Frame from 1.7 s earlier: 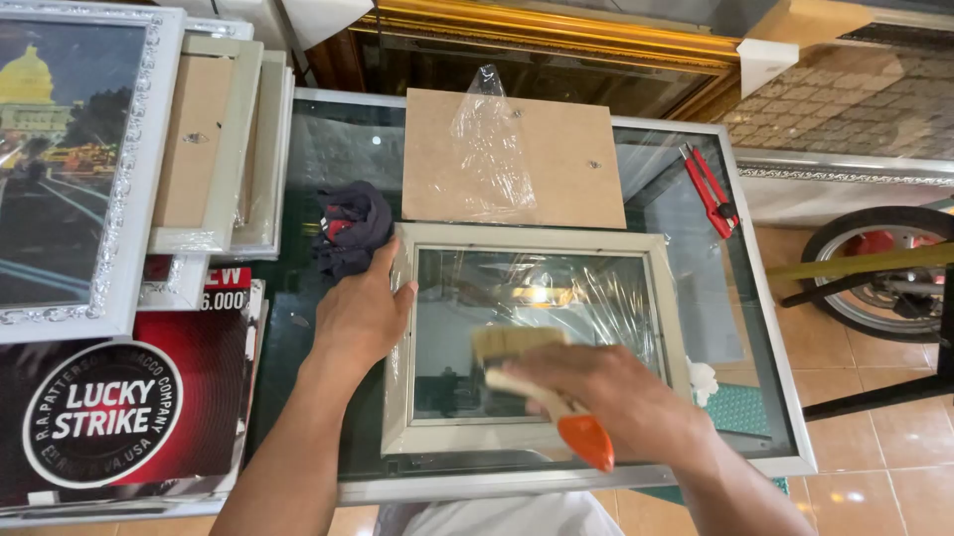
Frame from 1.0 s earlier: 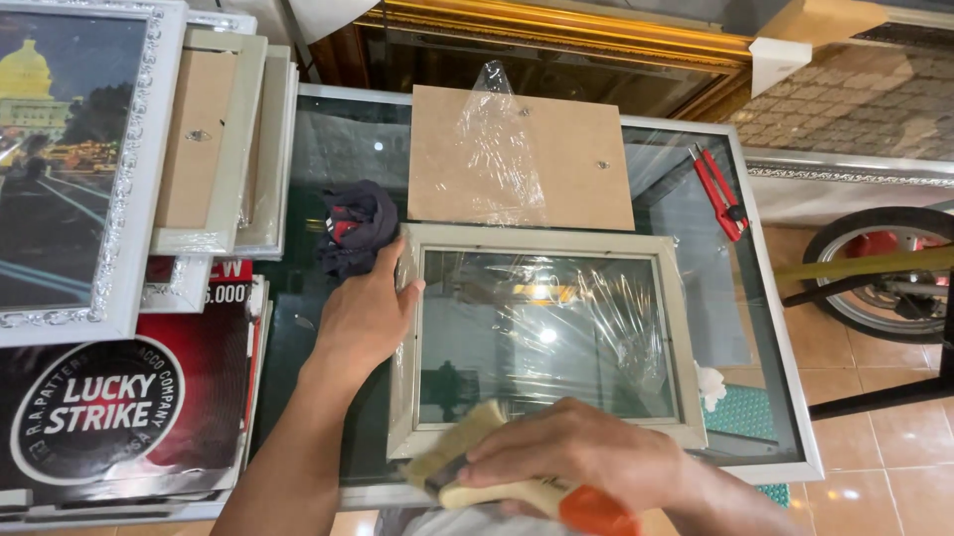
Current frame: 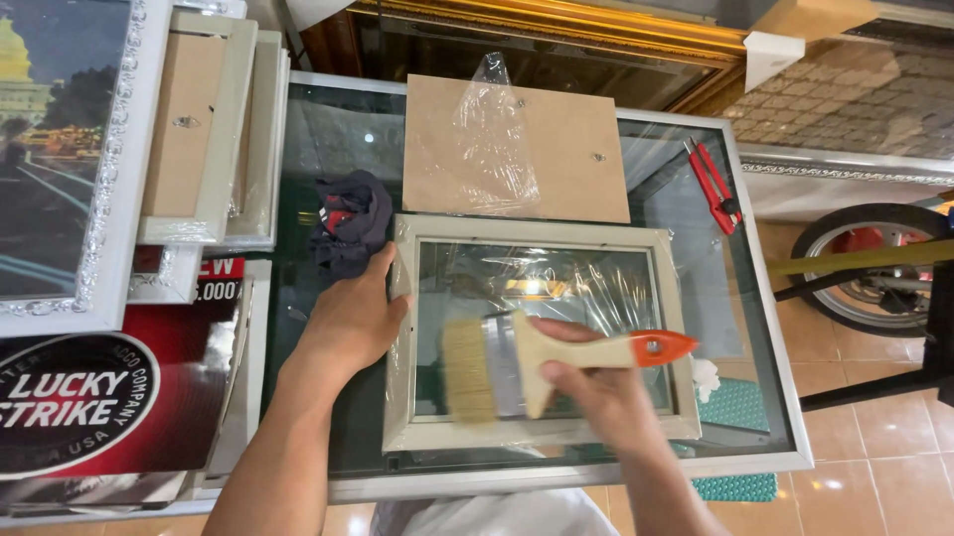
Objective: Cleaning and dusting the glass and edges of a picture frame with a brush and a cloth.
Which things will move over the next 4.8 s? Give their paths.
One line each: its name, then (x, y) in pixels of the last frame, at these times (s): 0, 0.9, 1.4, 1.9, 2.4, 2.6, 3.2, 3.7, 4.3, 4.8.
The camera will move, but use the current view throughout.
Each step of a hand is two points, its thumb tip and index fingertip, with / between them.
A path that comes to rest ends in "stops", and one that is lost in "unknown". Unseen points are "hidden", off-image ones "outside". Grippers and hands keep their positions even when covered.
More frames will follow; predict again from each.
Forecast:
wide paintbrush with orange-tipped handle: (549, 359) (527, 293) (657, 288) (621, 279) (500, 359) (541, 353) (554, 349) (728, 318) (733, 282) (508, 314)
left hand: (398, 302)/(383, 250) (398, 296)/(383, 248) (398, 302)/(386, 244) (393, 307)/(382, 249) (393, 310)/(379, 246) (390, 307)/(373, 243) (417, 315)/(391, 249) (405, 316)/(385, 257) stops
right hand: (547, 369)/(539, 325) (509, 301)/(511, 258) (653, 280)/(655, 252) (608, 282)/(609, 247) (478, 366)/(470, 320) (528, 358)/(519, 316) (526, 355)/(526, 312) (715, 313)/(715, 280) (721, 280)/(720, 251) (506, 333)/(478, 292)

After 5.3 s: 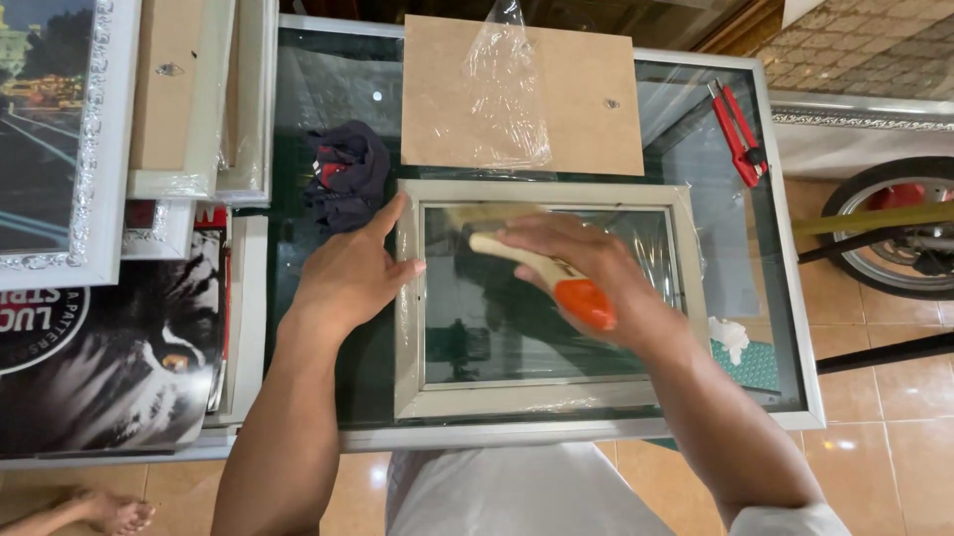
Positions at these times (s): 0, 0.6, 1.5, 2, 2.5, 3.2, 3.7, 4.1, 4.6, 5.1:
wide paintbrush with orange-tipped handle: (529, 262) (559, 278) (636, 270) (673, 310) (733, 367) (674, 319) (438, 242) (626, 209) (382, 225) (634, 225)
left hand: (406, 268)/(396, 202) (403, 262)/(390, 202) (399, 266)/(384, 196) (400, 267)/(383, 197) (399, 266)/(384, 195) (539, 317)/(503, 211) (447, 255)/(436, 220) (644, 216)/(650, 190) (402, 241)/(413, 207) (659, 242)/(662, 210)
right hand: (523, 274)/(498, 242) (551, 288)/(527, 263) (623, 290)/(603, 259) (670, 337)/(649, 303) (716, 388)/(679, 349) (674, 343)/(669, 311) (719, 178)/(673, 156) (749, 176)/(690, 137) (715, 178)/(675, 152) (728, 176)/(676, 149)

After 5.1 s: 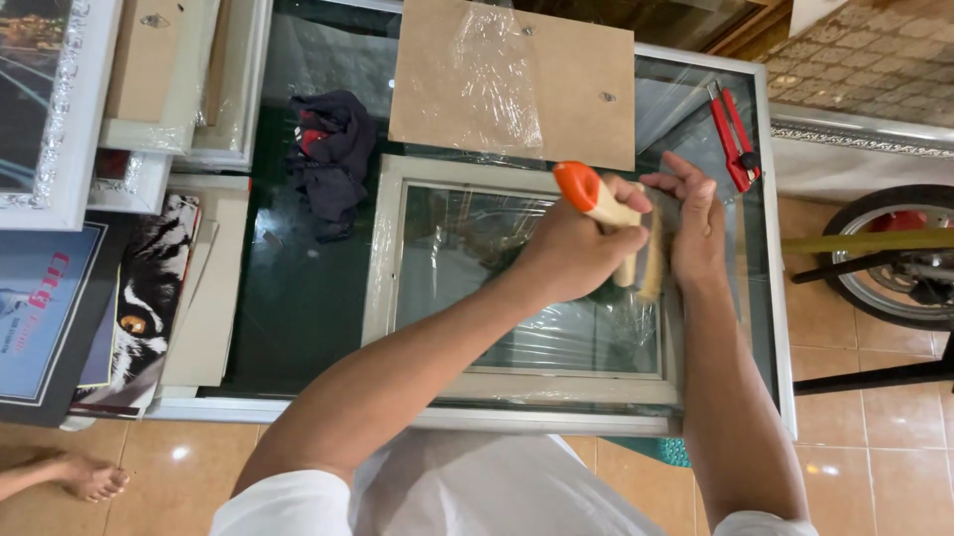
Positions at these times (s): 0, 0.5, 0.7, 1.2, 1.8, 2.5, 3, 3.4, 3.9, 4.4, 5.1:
wide paintbrush with orange-tipped handle: (614, 223) (400, 234) (354, 229) (584, 259) (529, 277) (356, 308) (489, 146) (514, 284) (572, 321) (621, 323) (678, 239)
left hand: (637, 241)/(643, 210) (417, 250)/(435, 219) (387, 249)/(400, 216) (598, 271)/(614, 243) (548, 297)/(565, 272) (368, 339)/(388, 288) (477, 164)/(496, 167) (528, 311)/(540, 306) (577, 356)/(588, 350) (626, 361)/(640, 358) (695, 261)/(703, 255)
right hand: (712, 181)/(666, 154) (695, 183)/(657, 162) (690, 182)/(655, 163) (691, 183)/(653, 165) (682, 181)/(653, 162) (675, 184)/(655, 164) (669, 186)/(657, 169) (673, 187)/(653, 163) (673, 187)/(654, 164) (698, 184)/(656, 165) (783, 187)/(689, 150)

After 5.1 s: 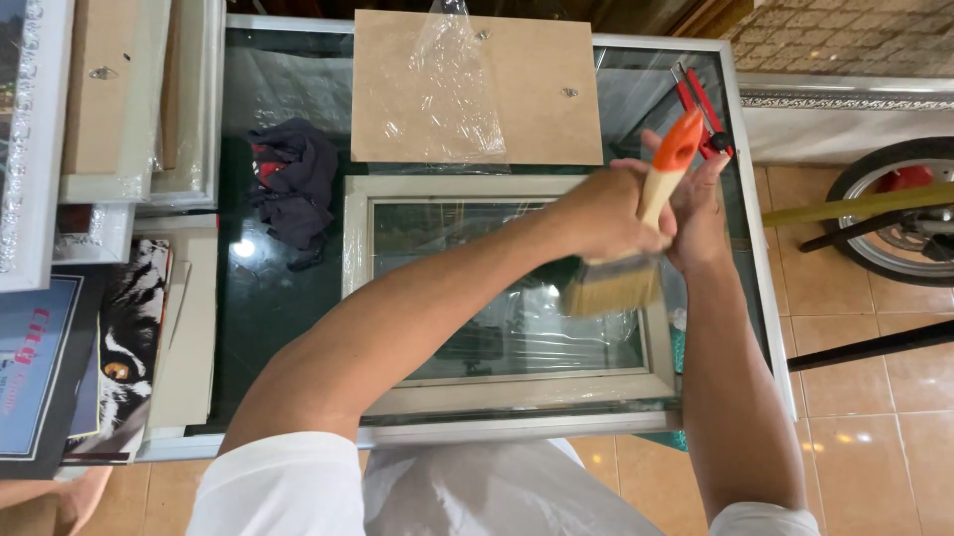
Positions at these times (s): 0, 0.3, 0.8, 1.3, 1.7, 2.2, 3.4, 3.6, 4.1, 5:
wide paintbrush with orange-tipped handle: (641, 223) (627, 137) (372, 204) (392, 310) (393, 261) (396, 424) (543, 426) (568, 288) (628, 289) (582, 218)
left hand: (659, 245)/(668, 237) (648, 141)/(662, 116) (381, 205)/(398, 182) (404, 318)/(423, 311) (402, 274)/(420, 284) (377, 457)/(402, 460) (512, 403)/(537, 429) (534, 261)/(585, 281) (617, 295)/(641, 308) (596, 219)/(599, 203)
right hand: (739, 161)/(649, 131) (727, 160)/(649, 125) (666, 168)/(635, 133) (637, 171)/(624, 138) (640, 175)/(625, 141) (637, 178)/(629, 146) (635, 174)/(623, 142) (639, 173)/(627, 142) (716, 162)/(653, 131) (722, 164)/(655, 129)

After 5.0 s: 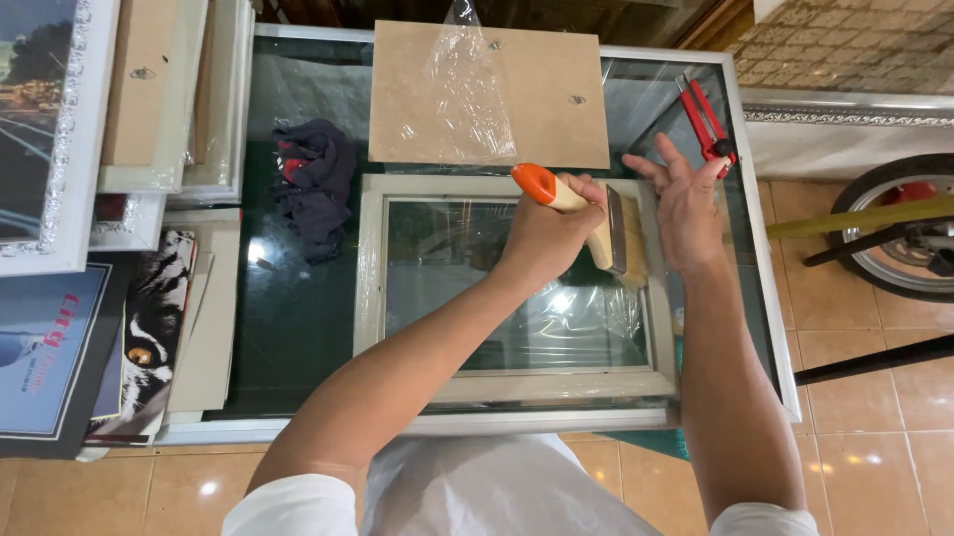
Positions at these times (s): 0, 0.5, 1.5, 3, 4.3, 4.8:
wide paintbrush with orange-tipped handle: (589, 213) (370, 198) (471, 262) (435, 297) (550, 165) (592, 164)
left hand: (603, 213)/(605, 199) (380, 202)/(388, 188) (484, 267)/(489, 253) (447, 313)/(444, 292) (559, 173)/(555, 157) (599, 159)/(598, 157)
right hand: (723, 163)/(659, 131) (663, 169)/(641, 140) (667, 169)/(640, 141) (658, 170)/(637, 142) (654, 175)/(636, 147) (669, 170)/(640, 141)

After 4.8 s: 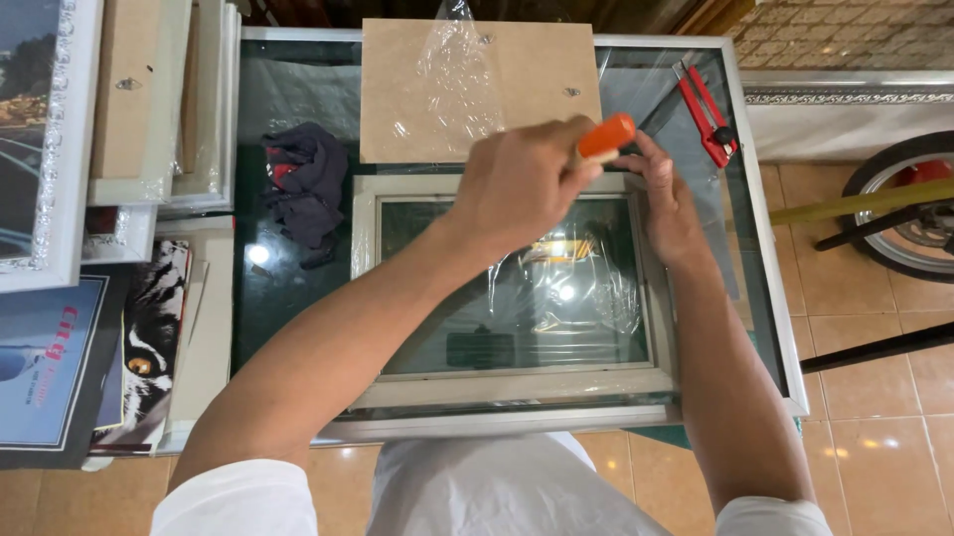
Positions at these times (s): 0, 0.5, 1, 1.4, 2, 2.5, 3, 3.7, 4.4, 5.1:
wide paintbrush with orange-tipped handle: (584, 159) (617, 278) (636, 185) (685, 165) (696, 152) stops
dark navy cloth: (304, 185) (304, 185) (304, 185) (304, 185) (297, 150) (278, 148) (492, 228) (585, 213) (429, 237) (409, 256)
left hand: (590, 155)/(590, 152) (636, 295)/(623, 270) (457, 204)/(444, 175) (374, 204)/(365, 176) (315, 164)/(277, 131) (306, 167)/(262, 132) (480, 220)/(493, 229) (392, 176)/(379, 169) (391, 181)/(380, 175) (378, 172)/(376, 176)
right hand: (666, 162)/(636, 133) (725, 164)/(655, 120) (617, 248)/(640, 148) (672, 211)/(692, 151) (700, 171)/(707, 137) (688, 200)/(685, 165) (523, 254)/(539, 189) (575, 229)/(587, 197) (421, 256)/(431, 224) (403, 294)/(406, 244)

